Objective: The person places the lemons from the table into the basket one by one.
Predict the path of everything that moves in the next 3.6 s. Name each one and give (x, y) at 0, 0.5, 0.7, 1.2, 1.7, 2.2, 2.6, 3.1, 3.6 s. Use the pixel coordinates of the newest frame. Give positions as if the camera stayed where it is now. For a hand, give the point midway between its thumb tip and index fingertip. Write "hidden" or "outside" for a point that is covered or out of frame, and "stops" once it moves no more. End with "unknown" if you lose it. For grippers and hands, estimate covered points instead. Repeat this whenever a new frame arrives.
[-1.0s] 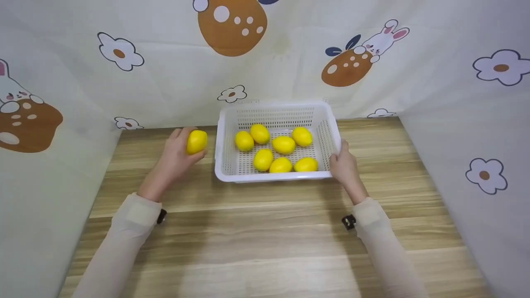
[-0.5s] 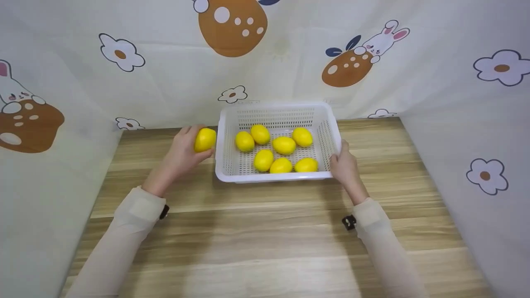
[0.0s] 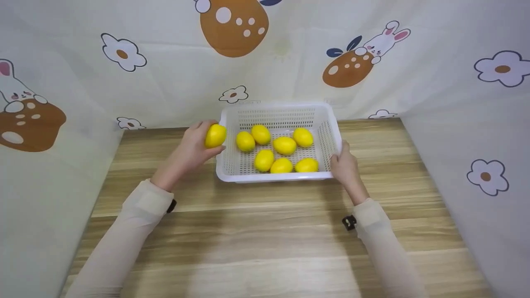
yellow lemon: (215, 136) (228, 132) (232, 132) (242, 132) (245, 134) (249, 164) stops
left hand: (218, 138) (230, 135) (235, 135) (244, 135) (247, 136) (246, 134) (243, 135) (236, 139) (230, 148)

